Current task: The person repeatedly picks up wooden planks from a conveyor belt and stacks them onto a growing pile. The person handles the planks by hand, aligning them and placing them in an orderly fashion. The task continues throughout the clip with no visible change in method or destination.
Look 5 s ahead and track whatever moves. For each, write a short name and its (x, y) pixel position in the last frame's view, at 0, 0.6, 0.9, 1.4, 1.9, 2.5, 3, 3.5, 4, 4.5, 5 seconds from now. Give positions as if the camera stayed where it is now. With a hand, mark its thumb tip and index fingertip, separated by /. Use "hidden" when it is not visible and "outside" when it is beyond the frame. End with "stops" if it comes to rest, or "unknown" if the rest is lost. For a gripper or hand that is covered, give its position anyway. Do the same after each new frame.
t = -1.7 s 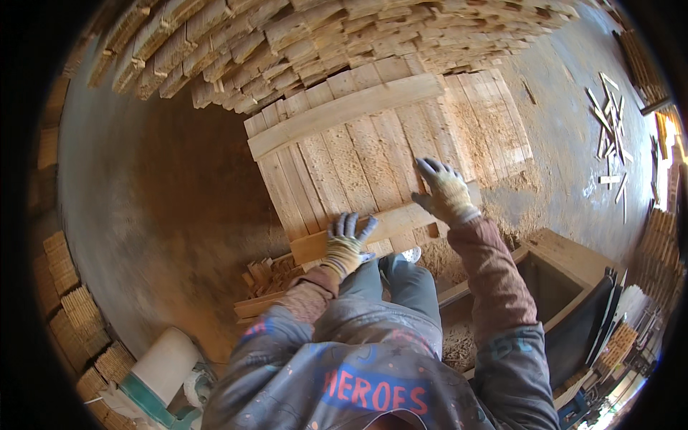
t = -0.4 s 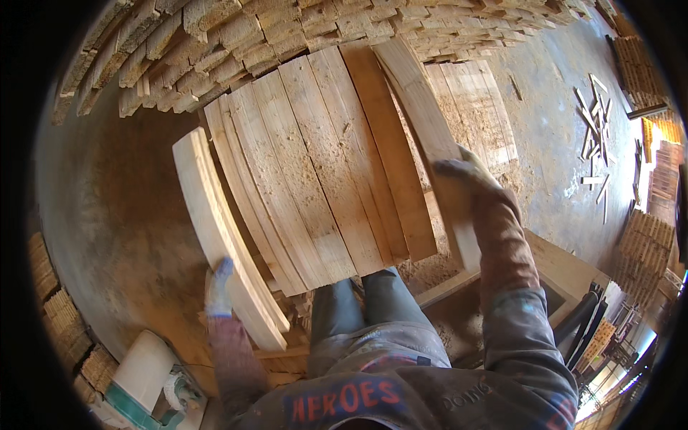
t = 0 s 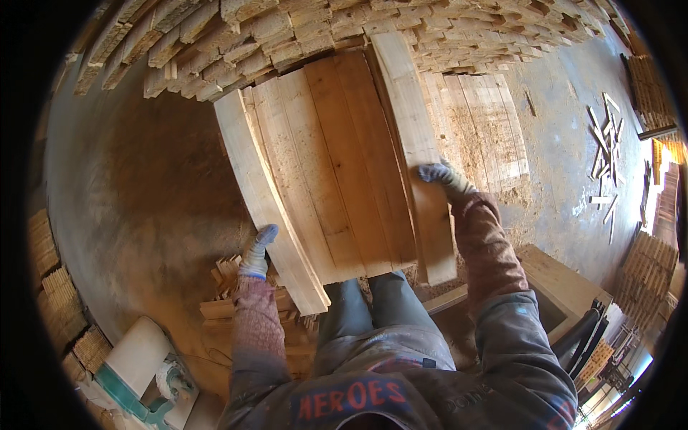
bundle of wooden planks: (267, 204) (288, 194) (275, 215) (576, 288) (517, 400) (574, 360) (582, 364) hidden hidden hidden hidden
bundle of wooden planks: (417, 156) (394, 156) (407, 189) (565, 375) outside (566, 382) (579, 377) hidden hidden hidden hidden
bundle of wooden planks: hidden hidden hidden hidden hidden hidden (344, 184) (330, 173) (394, 175) (462, 241) (431, 153)
bundle of wooden planks: hidden hidden hidden hidden hidden hidden hidden (353, 100) (353, 100) (342, 101) (274, 195)
left hand: (267, 232)/(270, 226) (290, 229)/(286, 213) (256, 241)/(258, 244) (474, 296)/(483, 231) (517, 417)/(554, 391) (576, 375)/(594, 361) (347, 214)/(320, 194) (316, 209)/(311, 210) (334, 259)/(334, 218) (305, 115)/(293, 91) (268, 229)/(265, 216)
right hand: (423, 170)/(415, 157) (402, 174)/(390, 173) (417, 205)/(400, 210) (544, 387)/(549, 360) (506, 417)/outside (559, 373)/(546, 378) (574, 340)/(579, 339) (339, 195)/(355, 175) (396, 210)/(413, 185) (452, 252)/(460, 243) (446, 167)/(450, 154)

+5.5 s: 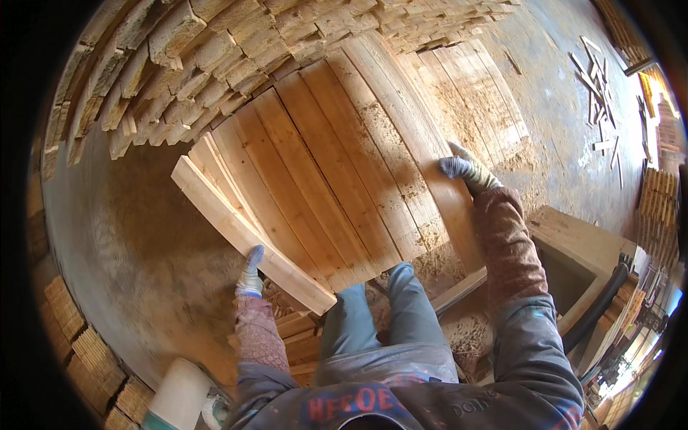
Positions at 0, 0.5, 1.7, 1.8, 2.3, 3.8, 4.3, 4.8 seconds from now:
bundle of wooden planks: (421, 145) (388, 166) (586, 425) (576, 426) (580, 385) hidden hidden hidden
bundle of wooden planks: (245, 231) (255, 231) (593, 393) (585, 396) (592, 364) hidden hidden hidden
bundle of wooden planks: hidden hidden hidden hidden hidden (308, 193) (347, 184) (353, 183)
left hand: (256, 250)/(259, 246) (279, 266)/(264, 253) (579, 397)/(604, 367) (574, 405)/(598, 377) (569, 399)/(587, 389) (289, 210)/(297, 205) (327, 218)/(308, 204) (344, 194)/(331, 185)
right hand: (438, 159)/(433, 140) (400, 177)/(405, 136) (559, 414)/(562, 413) (552, 420)/(553, 419) (555, 391)/(550, 383) (322, 208)/(328, 183) (354, 226)/(406, 182) (346, 213)/(378, 194)

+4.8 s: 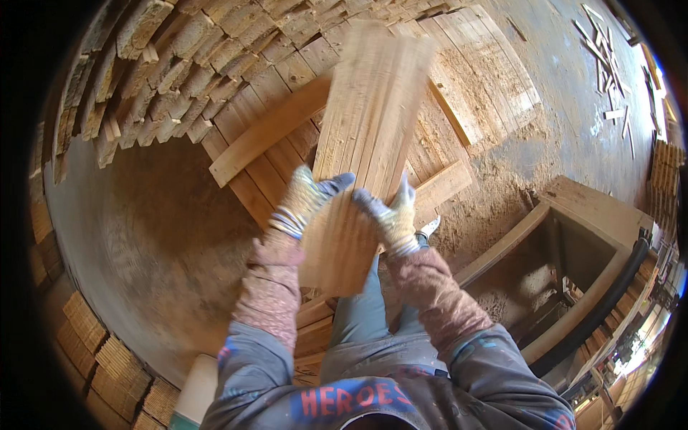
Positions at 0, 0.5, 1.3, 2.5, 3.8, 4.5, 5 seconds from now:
bundle of wooden planks: (360, 161) (354, 163) (366, 181) (551, 385) hidden hidden (543, 387)
bundle of wooden planks: hidden hidden hidden hidden (413, 120) (418, 171) (562, 407)
bundle of wooden planks: hidden hidden hidden hidden (284, 191) (277, 202) (447, 226)
left hand: (351, 174)/(336, 166) (304, 115)/(278, 86) (334, 173)/(324, 151) outside/(561, 423) (285, 197)/(285, 193) (265, 216)/(274, 209) (408, 382)/(419, 285)
right hand: (355, 195)/(388, 170) (383, 214)/(417, 218) (364, 217)/(399, 206) (536, 402)/(533, 401) (410, 126)/(424, 113) (431, 191)/(425, 157) outside/(574, 429)

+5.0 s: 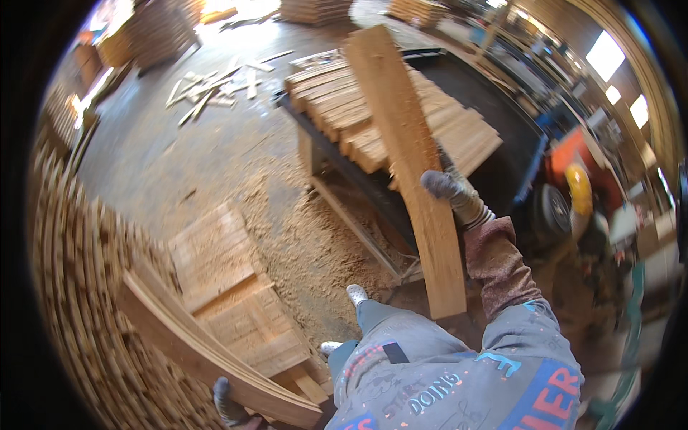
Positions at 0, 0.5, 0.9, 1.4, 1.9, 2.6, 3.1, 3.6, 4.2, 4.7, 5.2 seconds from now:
bundle of wooden planks: (414, 167) (460, 191) (470, 190) (470, 190) (470, 190) hidden hidden hidden hidden hidden hidden
bundle of wooden planks: (215, 355) (392, 159) (503, 205) (491, 210) (491, 210) hidden hidden hidden hidden hidden hidden
wooden plank: hidden hidden hidden (504, 220) (553, 203) (467, 76) (241, 169) (247, 360) hidden hidden hidden
bundle of wooden planks: hidden hidden hidden hidden hidden hidden (252, 369) (255, 377) (255, 377) (282, 415) (260, 384)
wooden plank: hidden hidden hidden hidden hidden hidden hidden (218, 354) (218, 354) (232, 372) hidden
left hand: (224, 387)/(228, 369) (422, 175)/(406, 160) (530, 196)/(512, 164) (498, 181)/(493, 168) (319, 62)/(317, 60) (253, 99)/(244, 98) (309, 375)/(315, 380) (261, 373)/(270, 381) (259, 357)/(276, 386) (296, 403)/(307, 418) (255, 370)/(275, 398)
right hand: (425, 179)/(421, 143) (457, 177)/(490, 181) (531, 211)/(509, 196) (500, 210)/(491, 216) (550, 196)/(545, 205) (461, 75)/(462, 85) (257, 166)/(250, 166) (250, 354)/(241, 342) (288, 332)/(268, 342) (232, 360)/(215, 374) (279, 360)/(259, 361)

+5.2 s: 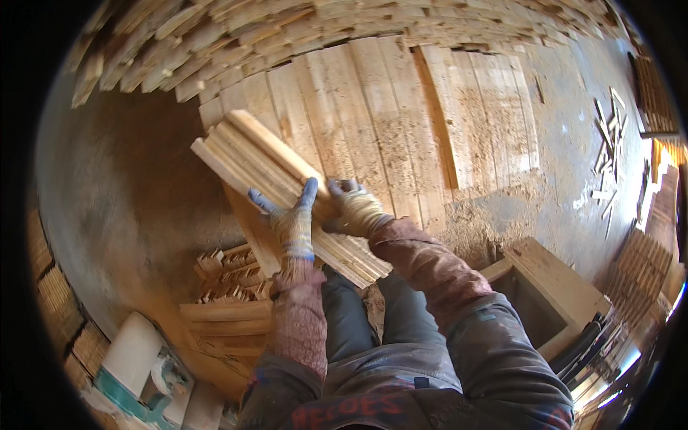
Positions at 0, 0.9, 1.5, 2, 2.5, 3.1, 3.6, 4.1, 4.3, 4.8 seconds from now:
bundle of wooden planks: (288, 199) (326, 192) (292, 193) (570, 287) (557, 421) (584, 359) hidden hidden hidden hidden
bundle of wooden planks: hidden hidden hidden hidden hidden hidden (224, 187) (235, 188) (250, 180) (272, 170)
bundle of wooden planks: hidden hidden hidden hidden hidden hidden (414, 130) (405, 134) (395, 139) (390, 157)
left hand: (315, 184)/(256, 191) (318, 180)/(256, 187) (302, 217)/(287, 217) (522, 300)/(518, 253) (544, 426)/(560, 403) (536, 307)/(541, 291) (224, 179)/(205, 180) (235, 187)/(229, 184) (253, 176)/(250, 174) (266, 182)/(273, 177)
right hand: (328, 228)/(330, 178) (444, 155)/(451, 145) (324, 222)/(339, 181) (505, 325)/(534, 293) (526, 419)/(518, 412) (563, 384)/(563, 383) (422, 139)/(439, 128) (407, 143)/(417, 133) (393, 154)/(402, 139) (389, 173)/(381, 155)

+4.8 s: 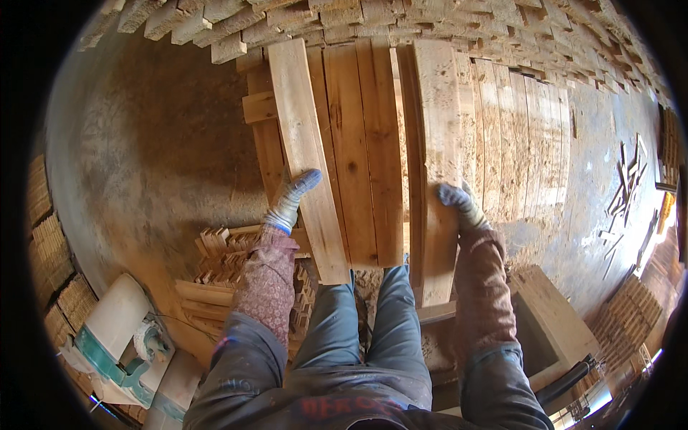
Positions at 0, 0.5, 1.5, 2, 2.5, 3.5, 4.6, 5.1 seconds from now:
bundle of wooden planks: (306, 161) (336, 158) (369, 183) outside outside hidden hidden hidden
bundle of wooden planks: (439, 172) (393, 161) (433, 204) outside outside hidden hidden hidden
bundle of wooden planks: hidden hidden hidden hidden hidden (364, 235) (269, 187) (282, 189)
bundle of wooden planks: hidden hidden hidden hidden hidden (378, 102) (469, 162) (426, 178)
left hand: (299, 175)/(305, 169) (342, 181)/(351, 179) (336, 206)/(336, 192) outside outside (340, 255)/(354, 225) (287, 206)/(281, 198) (288, 212)/(296, 210)
right hand: (437, 190)/(428, 167) (400, 175)/(395, 156) (433, 239)/(454, 193) outside outside (449, 185)/(471, 142) (467, 166)/(467, 159) (433, 205)/(429, 188)

